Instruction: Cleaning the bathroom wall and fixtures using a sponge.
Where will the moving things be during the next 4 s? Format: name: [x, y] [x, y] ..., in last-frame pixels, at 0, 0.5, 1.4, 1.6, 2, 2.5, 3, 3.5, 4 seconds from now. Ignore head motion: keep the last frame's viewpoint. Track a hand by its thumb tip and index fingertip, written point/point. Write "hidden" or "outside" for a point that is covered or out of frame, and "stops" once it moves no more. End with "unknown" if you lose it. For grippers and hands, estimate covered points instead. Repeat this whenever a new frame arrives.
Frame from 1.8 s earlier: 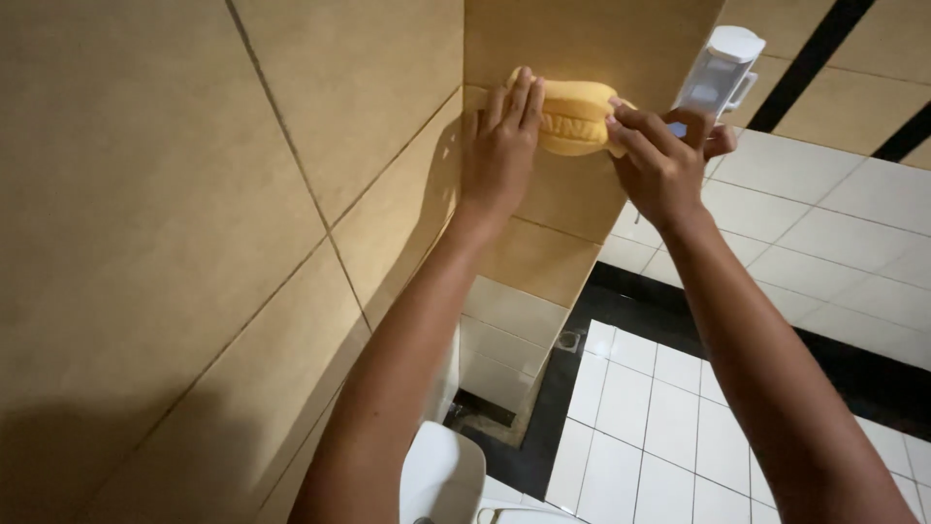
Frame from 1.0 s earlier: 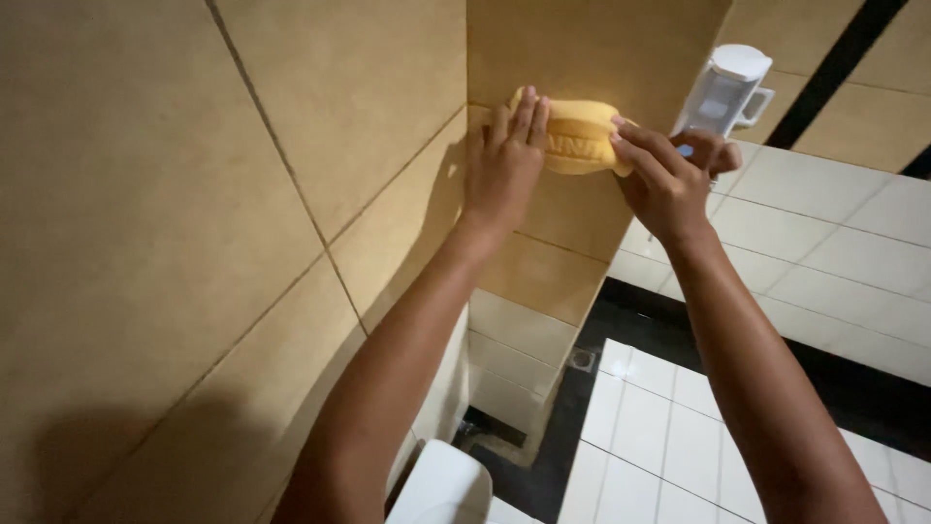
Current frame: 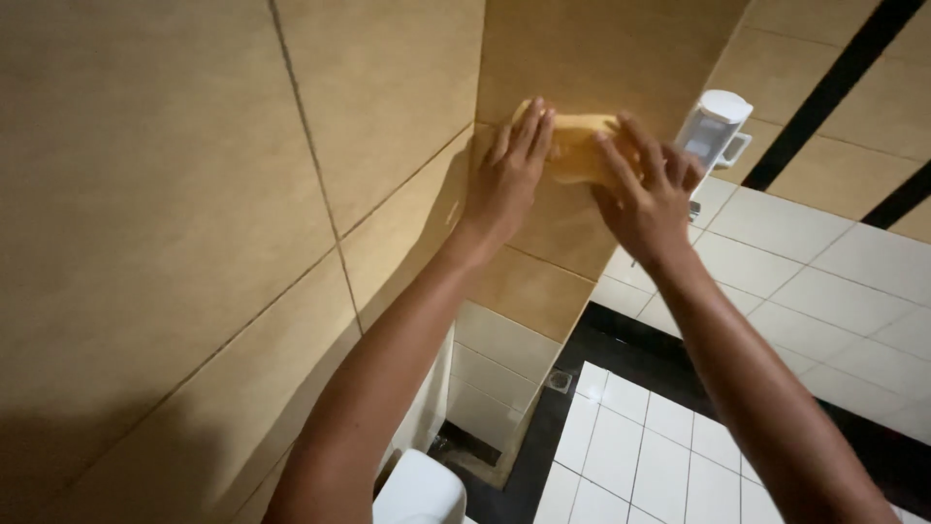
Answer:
yellow sponge: [576, 147] [597, 90] [572, 118] [572, 120] [587, 103] [568, 75] [550, 50] stops
left hand: [519, 170]/[551, 110] [547, 104]/[566, 50] [533, 133]/[547, 85] [545, 153]/[544, 77] [556, 121]/[556, 56] [557, 91]/[553, 78] [541, 110]/[528, 50] [548, 111]/[523, 47] [553, 116]/[532, 44]
right hand: [594, 174]/[600, 132] [608, 119]/[622, 81] [601, 139]/[598, 107] [590, 148]/[590, 116] [600, 128]/[598, 84] [575, 118]/[573, 74] [557, 93]/[563, 46] [566, 83]/[563, 44] [565, 74]/[570, 41]

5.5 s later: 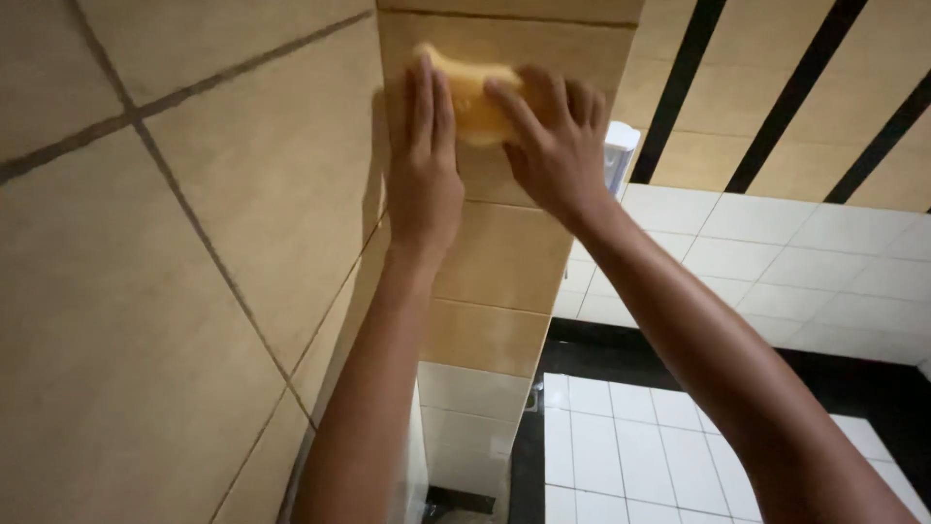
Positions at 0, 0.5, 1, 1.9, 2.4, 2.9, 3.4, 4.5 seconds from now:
yellow sponge: [474, 100] [466, 151] [487, 182] [432, 159] [402, 148] [441, 180] [507, 187] [475, 153]
left hand: [430, 138]/[443, 76] [439, 180]/[441, 131] [451, 203]/[457, 169] [395, 193]/[402, 150] [389, 193]/[396, 153] [433, 239]/[428, 187] [485, 250]/[487, 186] [455, 188]/[454, 146]
right hand: [501, 123]/[492, 88] [499, 172]/[485, 138] [512, 210]/[493, 171] [468, 167]/[453, 142] [449, 173]/[420, 149] [482, 183]/[462, 167] [541, 197]/[525, 168] [504, 161]/[494, 129]

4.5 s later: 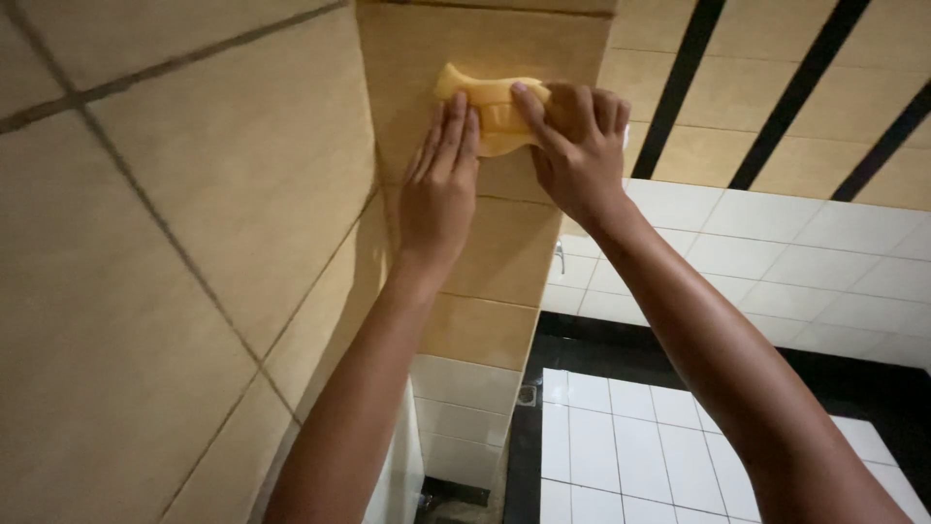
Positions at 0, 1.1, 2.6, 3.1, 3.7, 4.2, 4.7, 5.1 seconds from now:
yellow sponge: [495, 114] [477, 169] [448, 258] [487, 253] [465, 311] [431, 251] [479, 362] [481, 370]
left hand: [472, 152]/[473, 106] [470, 185]/[459, 177] [444, 299]/[431, 254] [484, 290]/[480, 257] [462, 337]/[450, 303] [429, 279]/[416, 244] [482, 369]/[440, 355] [472, 366]/[444, 371]
right hand: [525, 124]/[514, 86] [511, 203]/[491, 163] [479, 282]/[451, 263] [522, 286]/[500, 265] [496, 336]/[473, 316] [466, 279]/[444, 259] [511, 381]/[488, 367] [503, 381]/[512, 397]

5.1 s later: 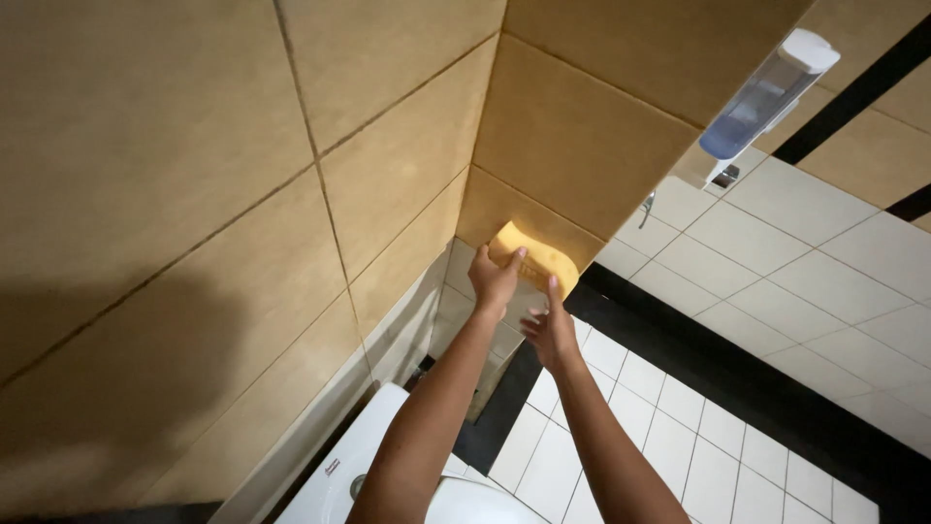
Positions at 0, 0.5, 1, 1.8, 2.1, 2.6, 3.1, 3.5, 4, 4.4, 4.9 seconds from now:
yellow sponge: [534, 261] [493, 251] [511, 243] [528, 274] [534, 231] [494, 296] [479, 254] [509, 203] [535, 184] [556, 121] [602, 64]
left hand: [528, 253]/[501, 248] [482, 243]/[463, 245] [501, 236]/[473, 236] [516, 259]/[499, 267] [530, 224]/[503, 224] [490, 284]/[481, 294] [463, 240]/[449, 246] [497, 193]/[472, 195] [525, 164]/[490, 168] [559, 123]/[512, 96] [613, 109]/[620, 34]
right hand: [551, 275]/[549, 297] [505, 254]/[503, 266] [528, 248]/[522, 257] [545, 274]/[542, 281] [560, 238]/[555, 244] [500, 298]/[506, 306] [500, 249]/[495, 258] [547, 211]/[533, 222] [573, 218]/[597, 203] [554, 178]/[566, 173] [595, 103]/[604, 81]

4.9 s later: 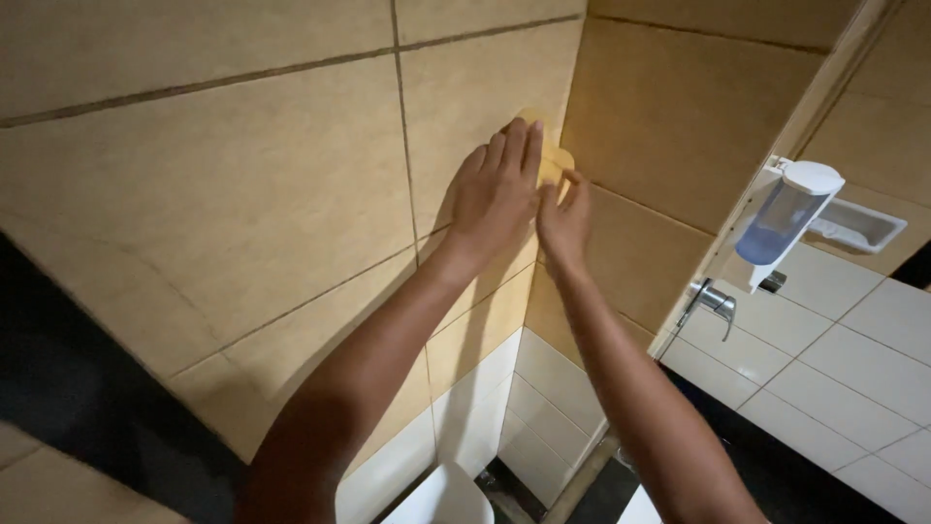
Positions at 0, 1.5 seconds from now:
yellow sponge: [543, 151] [562, 45]
left hand: [546, 178]/[532, 122] [543, 79]/[536, 44]
right hand: [551, 185]/[565, 173] [569, 54]/[574, 65]

